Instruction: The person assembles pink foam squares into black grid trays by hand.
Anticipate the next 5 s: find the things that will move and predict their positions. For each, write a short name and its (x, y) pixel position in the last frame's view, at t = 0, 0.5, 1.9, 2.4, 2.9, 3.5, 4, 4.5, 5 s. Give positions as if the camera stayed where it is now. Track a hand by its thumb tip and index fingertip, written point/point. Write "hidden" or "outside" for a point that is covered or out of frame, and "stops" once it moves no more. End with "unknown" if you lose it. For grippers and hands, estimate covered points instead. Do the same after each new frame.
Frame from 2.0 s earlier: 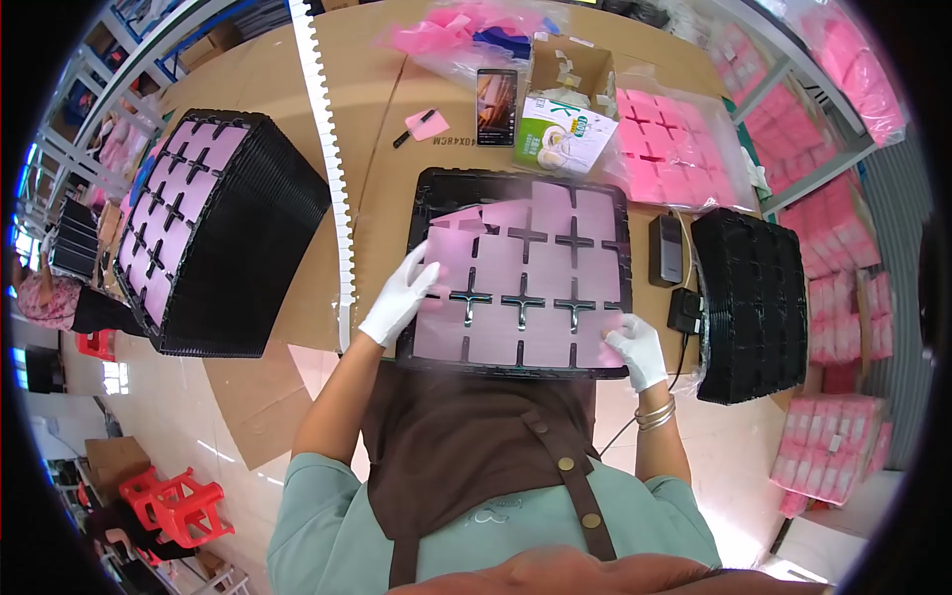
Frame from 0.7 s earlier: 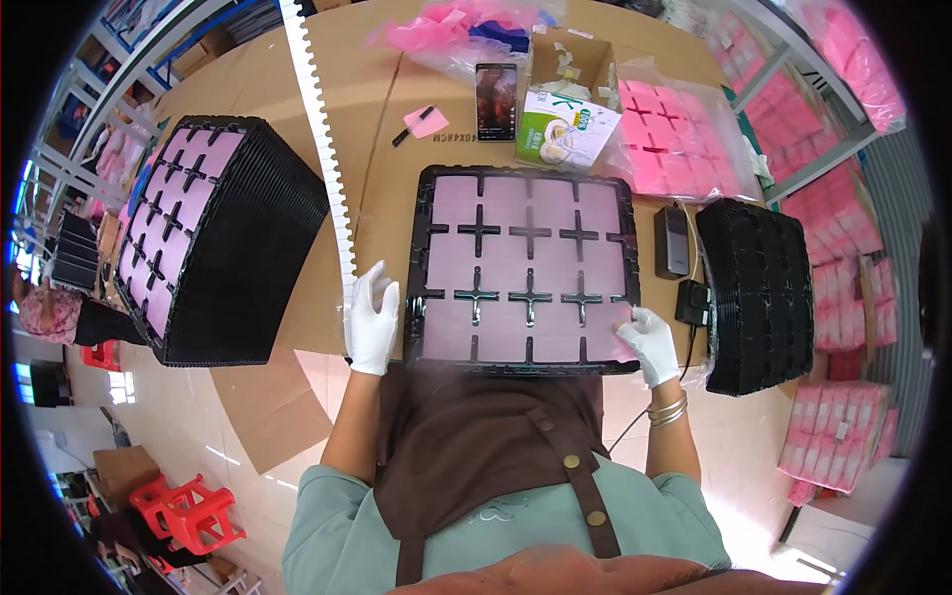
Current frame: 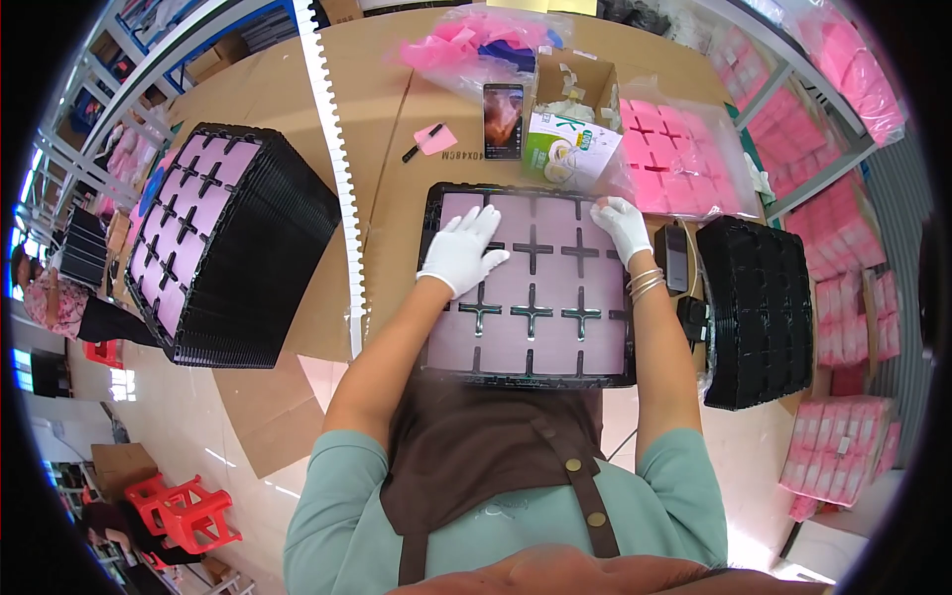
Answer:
pink foam grid sheet: (531, 284) (531, 284) (518, 277) (176, 241) (190, 206) (190, 212) (193, 216) (184, 223) (184, 223)
black plastic grid tray: (530, 286) (530, 286) (515, 279) (180, 245) (193, 208) (193, 213) (197, 218) (187, 225) (187, 225)
white strip of adhesive tabs: (342, 171) (342, 171) (342, 171) (342, 171) (342, 171) (342, 171) (342, 171) (342, 171) (369, 166)
left hand: (505, 254)/(494, 215) (485, 328)/(479, 276) (402, 355)/(384, 333) (139, 366)/(137, 356) (154, 310)/(159, 309) (155, 316)/(157, 308) (162, 322)/(161, 316) (213, 282)/(194, 262) (391, 268)/(393, 276)
right hand: (600, 208)/(597, 206) (605, 286)/(603, 281) (668, 309)/(657, 330) (571, 325)/(564, 321) (564, 323)/(558, 322) (559, 324)/(554, 324) (556, 326)/(553, 324) (546, 330)/(544, 328) (485, 330)/(482, 323)

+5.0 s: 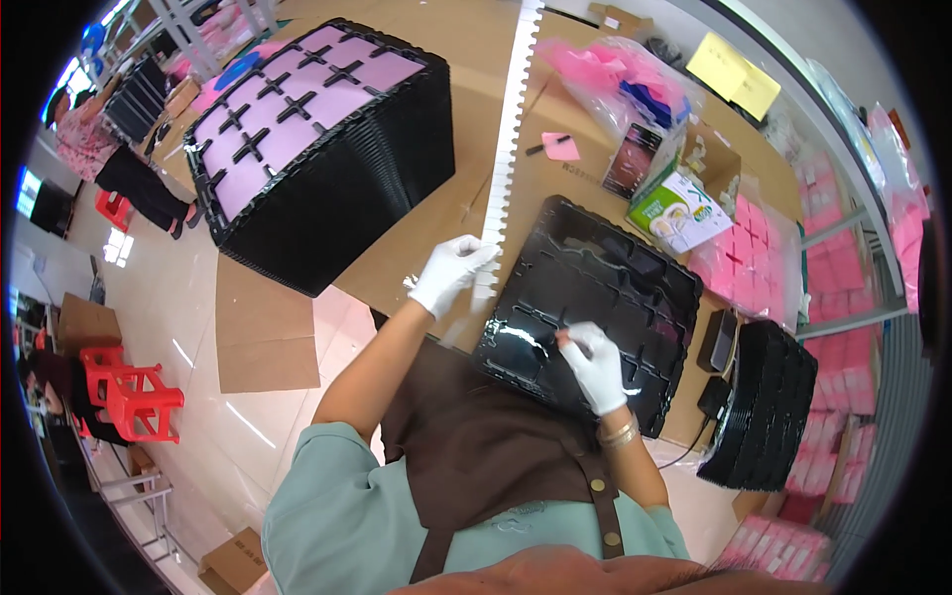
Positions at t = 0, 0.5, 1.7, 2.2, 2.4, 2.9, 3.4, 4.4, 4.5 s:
white strip of adhesive tabs: (509, 146) (487, 166) (440, 172) (466, 173) (493, 170) (494, 164) (499, 165) (469, 170) (469, 171)
small white adhesive tab: hidden hidden (534, 321) (522, 342) stops
left hand: (493, 250)/(490, 259) (499, 255)/(499, 264) (464, 247)/(473, 251) (498, 274)/(505, 280) (509, 267)/(519, 275) (525, 266)/(528, 271) (538, 279)/(544, 284) (480, 270)/(483, 264) (477, 270)/(480, 262)
right hand: (562, 343)/(560, 337) (520, 307)/(521, 303) (542, 323)/(547, 319) (530, 305)/(534, 299) (540, 317)/(544, 313) (680, 300)/(687, 298) (560, 313)/(562, 307) (643, 394)/(647, 396) (641, 397)/(644, 398)

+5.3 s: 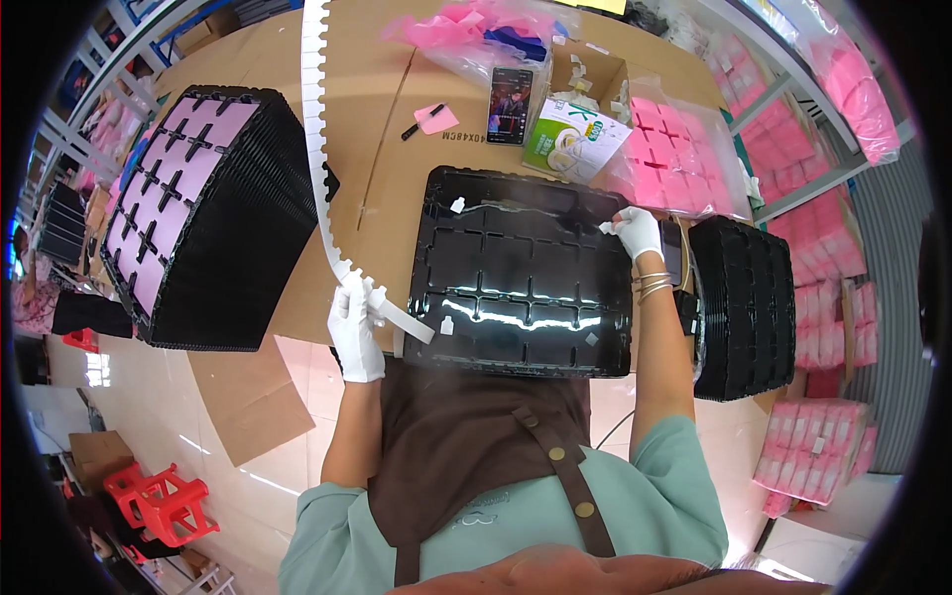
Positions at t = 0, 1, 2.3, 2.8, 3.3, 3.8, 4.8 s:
white strip of adhesive tabs: (317, 171) (335, 177) (348, 207) (360, 208) (364, 209) (366, 211) (356, 157)
left hand: (357, 281)/(366, 275) (371, 279)/(378, 269) (364, 287)/(377, 292) (370, 286)/(382, 287) (371, 290)/(383, 292) (370, 291)/(382, 293) (424, 320)/(408, 284)
right hand: (610, 223)/(613, 223) (484, 195)/(482, 196) (576, 131)/(569, 127) (466, 321)/(466, 321) (467, 320)/(462, 320) (462, 320)/(468, 319) (643, 191)/(649, 181)

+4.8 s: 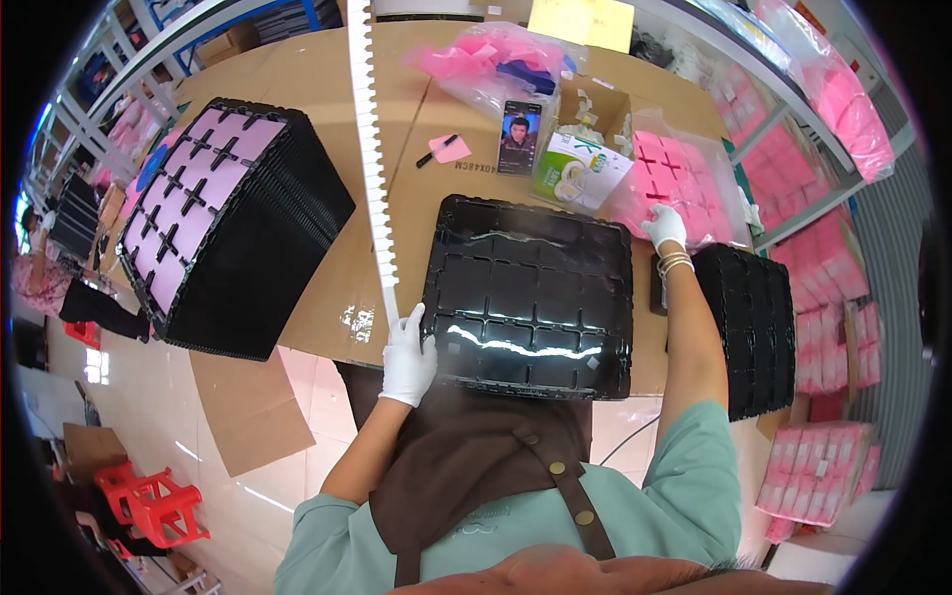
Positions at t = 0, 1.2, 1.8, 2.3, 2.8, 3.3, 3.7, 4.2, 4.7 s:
pink foam grid sheet: (672, 181) (619, 252) (571, 308) (563, 305) (519, 320) (519, 328) stops
left hand: (431, 341)/(417, 306) (528, 334)/(577, 350) (516, 320)/(519, 309) (497, 319)/(500, 298) (436, 340)/(440, 318) (448, 329)/(448, 323) (435, 318)/(434, 310) (436, 321)/(438, 309) (442, 313)/(448, 311)
right hand: (644, 220)/(650, 210) (595, 309)/(600, 306) (562, 346)/(567, 331) (502, 410)/(506, 394) (457, 507)/(455, 492) (467, 546)/(460, 549) (601, 315)/(611, 314) (577, 304)/(592, 294) (583, 300)/(593, 298)

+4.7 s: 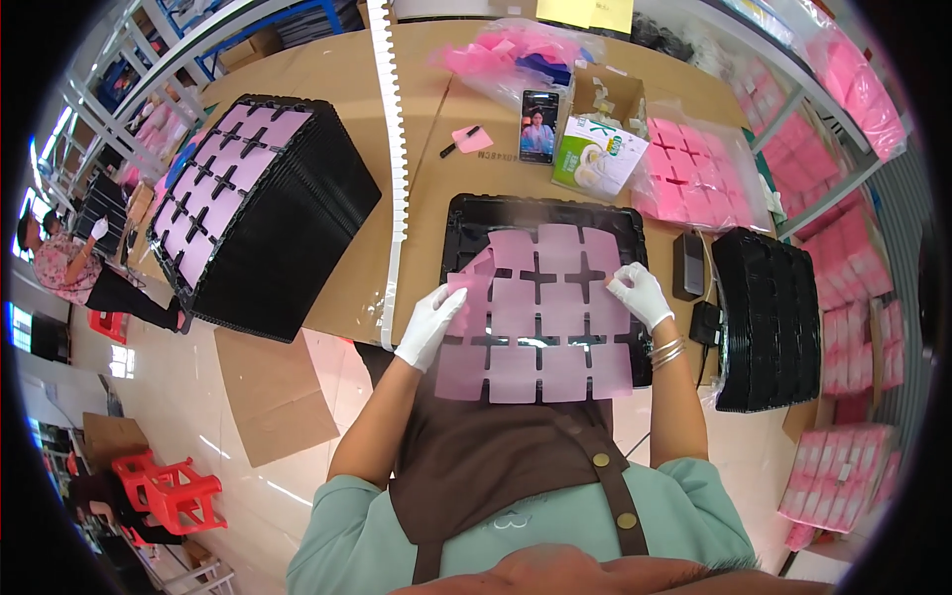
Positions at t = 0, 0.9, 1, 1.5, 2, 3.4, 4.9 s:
pink foam grid sheet: (538, 312) (550, 261) (549, 265) (547, 273) (548, 283) (550, 291) (547, 272)
left hand: (464, 292)/(470, 292) (455, 265)/(443, 234) (459, 263)/(448, 237) (449, 258)/(456, 257) (468, 320)/(438, 281) (521, 265)/(498, 228) (429, 352)/(405, 326)
right hand: (606, 283)/(616, 283) (645, 263)/(644, 235) (641, 264)/(637, 242) (652, 269)/(637, 266) (639, 318)/(636, 309) (612, 226)/(607, 224) (693, 300)/(675, 299)

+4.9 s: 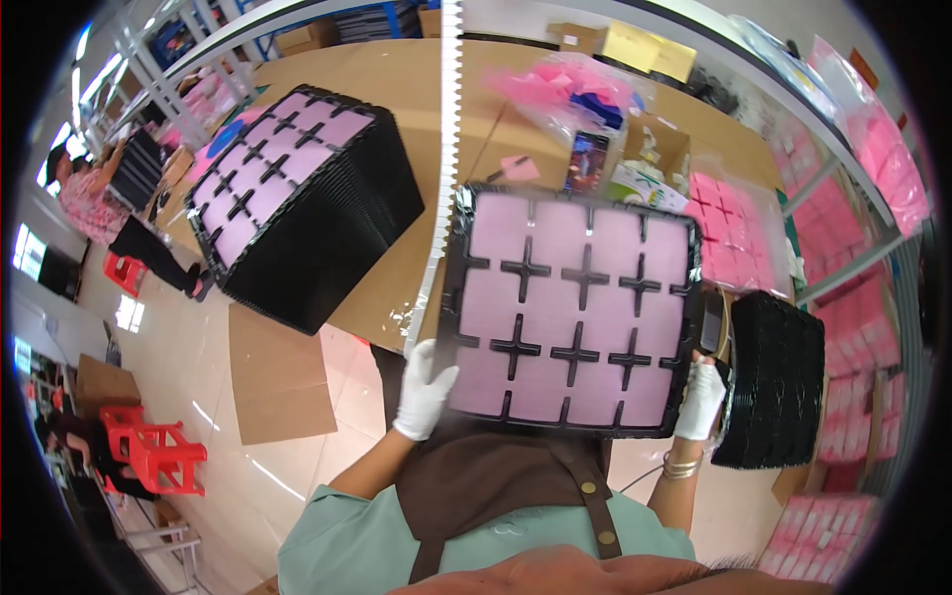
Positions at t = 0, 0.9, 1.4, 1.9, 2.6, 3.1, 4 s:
black plastic grid tray: (574, 311) (276, 167) stops
pink foam grid sheet: (577, 311) (273, 164) stops
white strip of adhesive tabs: (449, 176) (449, 176) (449, 176) (468, 126) (465, 163) (486, 199) (509, 195)
left hand: (452, 368)/(433, 339) (215, 244)/(218, 244) (432, 232)/(418, 218) (456, 281)/(461, 288) (411, 352)/(412, 358) (424, 397)/(422, 398) (430, 393)/(431, 400)
right hand: (707, 358)/(690, 355) (588, 357)/(582, 348) (567, 362)/(562, 354) outside outside outside outside

